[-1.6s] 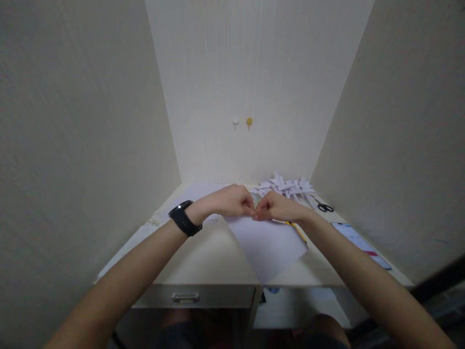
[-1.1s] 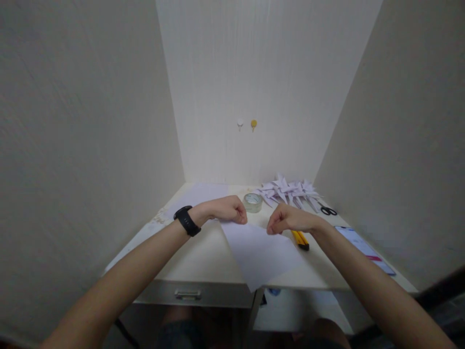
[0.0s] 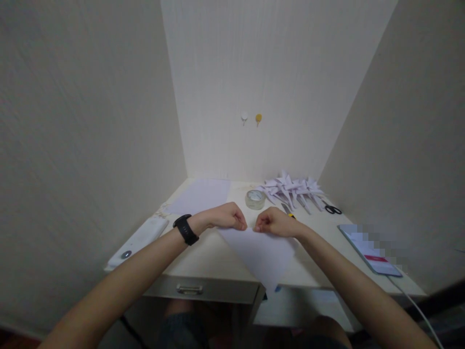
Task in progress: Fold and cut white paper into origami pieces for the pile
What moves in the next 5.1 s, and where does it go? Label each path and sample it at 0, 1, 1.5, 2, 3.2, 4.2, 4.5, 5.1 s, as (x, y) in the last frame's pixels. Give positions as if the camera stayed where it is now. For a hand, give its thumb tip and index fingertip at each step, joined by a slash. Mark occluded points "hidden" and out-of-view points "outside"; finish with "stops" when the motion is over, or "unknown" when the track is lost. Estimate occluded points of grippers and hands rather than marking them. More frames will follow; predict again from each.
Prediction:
folded white paper sheet: (264, 253) (269, 259) (254, 258) (261, 254) (264, 254) (262, 236) (261, 218) (256, 209)
left hand: (244, 230)/(245, 232) (252, 239)/(252, 239) (242, 236)/(241, 235) (246, 234)/(243, 236) (254, 237)/(248, 236) (253, 227)/(247, 229) (250, 215)/(247, 212) (240, 200)/(237, 201)
right hand: (254, 230)/(259, 234) (261, 238)/(260, 241) (280, 243)/(280, 244) (261, 231)/(260, 234) (258, 230)/(258, 234) (321, 213)/(333, 209) (314, 203)/(318, 200) (258, 205)/(260, 205)

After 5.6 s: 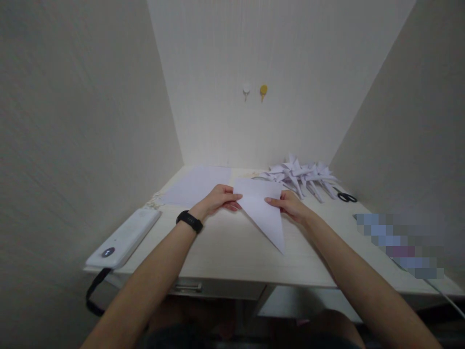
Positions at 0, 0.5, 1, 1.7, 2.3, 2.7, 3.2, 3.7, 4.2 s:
folded white paper sheet: (263, 207) (265, 208) (265, 206) (270, 179) (275, 177) (270, 179) (282, 234) (303, 240) (283, 248)
left hand: (245, 197)/(240, 199) (248, 200)/(244, 201) (242, 197)/(244, 194) (259, 199)/(255, 204) (258, 199)/(255, 204) (250, 189)/(249, 195) (256, 217)/(253, 220) (243, 219)/(245, 225) (255, 229)/(251, 231)
right hand: (265, 200)/(265, 200) (266, 203)/(264, 197) (267, 201)/(265, 196) (273, 185)/(274, 180) (275, 186)/(279, 178) (292, 175)/(285, 176) (268, 213)/(273, 217) (289, 220)/(299, 223) (268, 226)/(270, 229)

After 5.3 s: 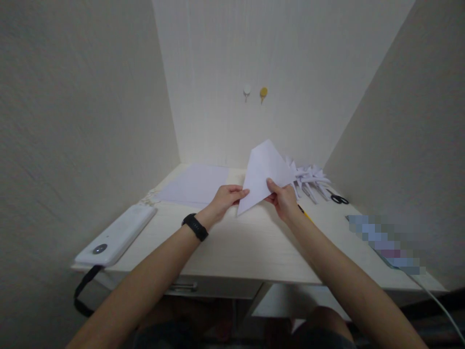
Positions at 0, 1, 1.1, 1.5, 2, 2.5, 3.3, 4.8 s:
folded white paper sheet: (264, 173) (263, 201) (262, 201) (264, 205) (246, 197) (242, 186) (255, 200) (249, 215)
left hand: (252, 191)/(250, 193) (243, 198)/(243, 197) (242, 198)/(244, 196) (239, 191)/(243, 183) (247, 183)/(242, 184) (244, 184)/(243, 181) (253, 199)/(255, 199) (260, 202)/(251, 206)
right hand: (267, 179)/(268, 176) (267, 199)/(264, 194) (268, 199)/(265, 193) (267, 198)/(265, 191) (262, 203)/(252, 192) (258, 195)/(259, 178) (265, 194)/(264, 193) (260, 194)/(263, 202)

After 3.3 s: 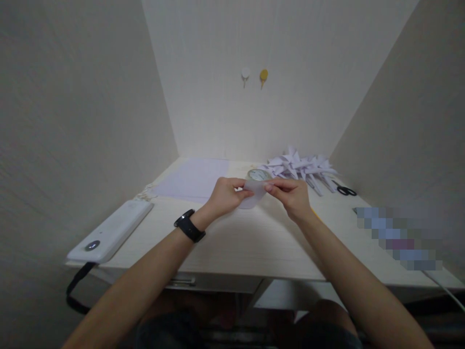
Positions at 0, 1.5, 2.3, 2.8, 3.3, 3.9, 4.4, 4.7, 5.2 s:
folded white paper sheet: (253, 193) (247, 209) (242, 207) (241, 205) (237, 204) stops
left hand: (251, 192)/(253, 192) (258, 195)/(249, 199) (253, 188)/(237, 193) (249, 186)/(235, 193) (244, 187)/(235, 191) (243, 183)/(232, 188) unknown
right hand: (264, 187)/(263, 185) (258, 187)/(262, 195) (252, 193)/(255, 202) (251, 198)/(254, 202) (249, 202)/(255, 207) (250, 202)/(252, 206) (248, 201)/(252, 204) (248, 204)/(250, 210) (250, 209)/(251, 209)

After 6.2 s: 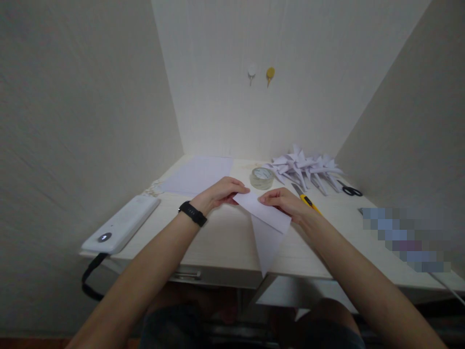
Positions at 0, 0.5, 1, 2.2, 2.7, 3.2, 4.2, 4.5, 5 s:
folded white paper sheet: (266, 219) (255, 215) (248, 195) (283, 202) (275, 203) (273, 228) (265, 223) (269, 224) (277, 218)
left hand: (254, 193)/(245, 195) (245, 187)/(244, 188) (231, 176)/(231, 176) (254, 196)/(253, 198) (245, 177)/(245, 188) (255, 212)/(254, 212) (248, 207)/(247, 207) (248, 206)/(247, 207) (239, 194)/(238, 196)

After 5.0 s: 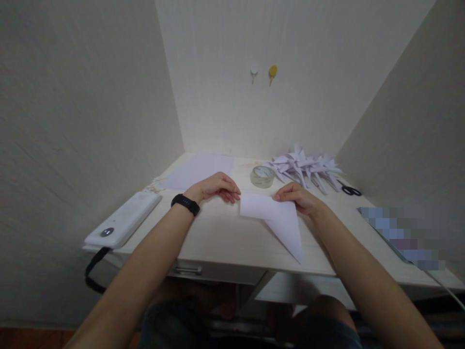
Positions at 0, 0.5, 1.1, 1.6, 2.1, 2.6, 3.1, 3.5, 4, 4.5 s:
folded white paper sheet: (278, 215) (267, 219) (258, 204) (265, 197) (277, 192) (264, 211) (261, 213) (264, 219) (273, 240) (271, 239)
yellow utility knife: (306, 196) (306, 196) (306, 196) (306, 196) (306, 196) (306, 196) (306, 196) (311, 201) (310, 221) (309, 221)
left hand: (240, 192)/(239, 194) (256, 203)/(251, 205) (246, 188)/(241, 192) (247, 188)/(243, 192) (244, 187)/(243, 189) (265, 200)/(251, 208) (262, 208)/(265, 189) (261, 222)/(264, 208) (278, 240)/(280, 220) (275, 239)/(273, 217)
right hand: (274, 200)/(275, 203) (263, 204)/(264, 206) (279, 192)/(277, 195) (271, 190)/(277, 193) (280, 181)/(282, 183) (267, 197)/(273, 203) (303, 188)/(305, 190) (305, 202)/(310, 205) (307, 219)/(306, 216) (307, 220)/(306, 219)

